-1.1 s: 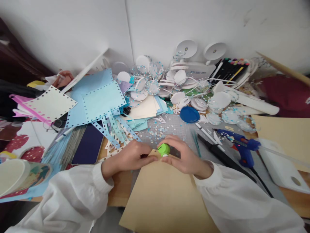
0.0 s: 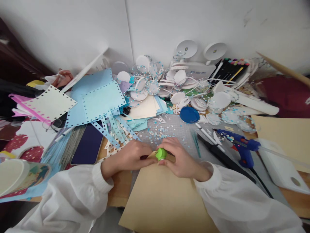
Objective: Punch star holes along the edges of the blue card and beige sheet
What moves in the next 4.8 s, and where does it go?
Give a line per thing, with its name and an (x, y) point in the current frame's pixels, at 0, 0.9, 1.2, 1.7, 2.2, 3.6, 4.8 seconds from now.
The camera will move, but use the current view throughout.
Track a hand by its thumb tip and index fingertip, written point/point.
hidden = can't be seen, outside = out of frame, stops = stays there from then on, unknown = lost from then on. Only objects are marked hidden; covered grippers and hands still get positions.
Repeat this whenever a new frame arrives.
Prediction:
green craft hole punch: (161, 154) (161, 156) (161, 156) (163, 153) (164, 154) (172, 153) (161, 157)
left hand: (157, 161)/(146, 161) (166, 169)/(155, 159) (166, 170)/(155, 158) (161, 158)/(153, 158) (156, 152)/(151, 160) (159, 157)/(156, 161) (153, 156)/(154, 160)
right hand: (158, 160)/(158, 154) (160, 160)/(160, 157) (160, 162)/(160, 157) (158, 163)/(160, 154) (160, 164)/(159, 154) (170, 165)/(168, 152) (156, 169)/(158, 158)

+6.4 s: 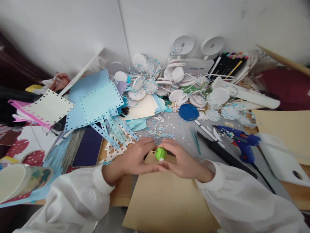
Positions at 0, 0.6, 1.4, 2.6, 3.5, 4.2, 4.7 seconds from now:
green craft hole punch: (161, 154) (211, 137) hidden (154, 147) (153, 139) (156, 146) (156, 152)
beige paper sheet: (168, 199) (175, 208) hidden (186, 197) (183, 186) (184, 187) (182, 190)
left hand: (166, 170)/(156, 157) (147, 171)/(156, 170) outside/(153, 220) (153, 139)/(164, 139) (150, 141)/(154, 131) (154, 147)/(154, 141) (160, 160)/(156, 152)
right hand: (157, 162)/(161, 157) (214, 140)/(200, 137) unknown

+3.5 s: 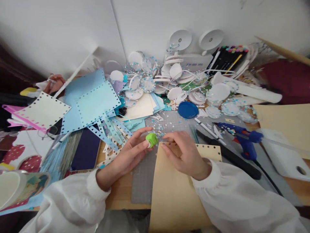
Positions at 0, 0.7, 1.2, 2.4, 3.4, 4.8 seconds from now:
green craft hole punch: (151, 140) (154, 147) (155, 154) (152, 163) (153, 162) (152, 165)
beige paper sheet: (184, 189) (185, 190) (183, 193) (178, 195) stops
left hand: (149, 143)/(152, 132) (153, 149)/(153, 142) (159, 162)/(156, 154) (159, 170)/(146, 165) (164, 170)/(152, 167) (158, 172)/(145, 170)
right hand: (164, 146)/(164, 142) (167, 145)/(163, 145) (163, 148)/(157, 147) (165, 152)/(162, 158) (163, 154)/(161, 159) (163, 159)/(161, 164)

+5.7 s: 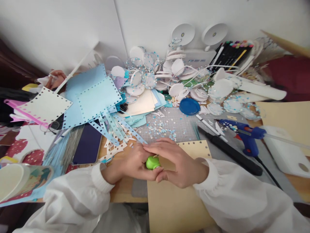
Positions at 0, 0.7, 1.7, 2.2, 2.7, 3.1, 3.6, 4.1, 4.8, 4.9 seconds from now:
green craft hole punch: (153, 163) (153, 164) (152, 158) (164, 141) (235, 153) (203, 171) (192, 206) (180, 192) (159, 167) (156, 161)
beige paper sheet: (179, 192) (179, 191) (179, 188) (179, 192) (164, 200) (183, 221) outside outside (170, 216) (167, 208)
left hand: (160, 168)/(147, 166) (160, 167)/(146, 167) (161, 164)/(146, 164) (165, 168)/(158, 165) (117, 180)/(118, 173) (143, 194)/(137, 200) (171, 223)/(167, 221) (152, 198)/(151, 191) (147, 167)/(148, 164) (147, 163)/(147, 159)
right hand: (154, 185)/(145, 149) (153, 182)/(146, 152) (162, 151)/(157, 147) (168, 143)/(157, 137) (223, 158)/(237, 142) (205, 172)/(198, 162) (184, 214)/(179, 193) (176, 208)/(170, 181) (158, 178)/(151, 161) (156, 171)/(150, 154)

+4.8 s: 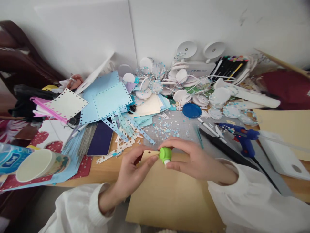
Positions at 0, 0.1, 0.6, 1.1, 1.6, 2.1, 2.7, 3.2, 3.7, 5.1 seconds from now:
green craft hole punch: (166, 155) (164, 151) (162, 145) (162, 146) (160, 146) (160, 147) (160, 145) (169, 134) (173, 126) (165, 146)
beige paper sheet: (175, 193) (173, 189) (166, 180) (166, 182) (168, 187) (170, 189) (170, 187) (167, 175) (164, 175) (166, 181)
left hand: (156, 155)/(155, 154) (156, 152)/(155, 151) (155, 144)/(155, 145) (154, 146)/(155, 145) (163, 158)/(155, 144) (161, 154)/(153, 147) (163, 155)/(152, 146) (157, 144)/(154, 147) (156, 147)/(163, 140) (154, 145)/(157, 147)
right hand: (165, 163)/(160, 150) (163, 158)/(158, 145) (160, 154)/(158, 144) (158, 155)/(157, 145) (159, 150)/(159, 147) (161, 152)/(162, 150) (161, 150)/(160, 147) (165, 139)/(166, 136) (176, 123)/(166, 124) (162, 156)/(160, 145)

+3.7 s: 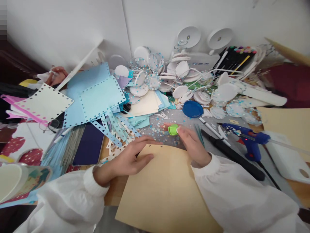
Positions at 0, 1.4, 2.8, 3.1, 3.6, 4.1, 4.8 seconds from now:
green craft hole punch: (173, 130) (164, 155) (163, 157) (162, 156) (162, 154) (172, 134) (173, 133)
beige paper sheet: (164, 189) (166, 197) (170, 203) stops
dark blue smartphone: (89, 144) (89, 144) (89, 144) (89, 144) (89, 144) (89, 144) (91, 138)
left hand: (153, 156)/(161, 148) (152, 153)/(155, 156) (161, 163)/(154, 155) (161, 161)/(155, 154) (160, 170)/(146, 158) (151, 153)/(146, 151) (104, 133)/(88, 127)
right hand: (177, 128)/(165, 128) (161, 166)/(158, 153) (164, 160)/(165, 159) (164, 160)/(164, 159) (158, 162)/(161, 156) (167, 138)/(166, 133) (167, 137)/(168, 134)

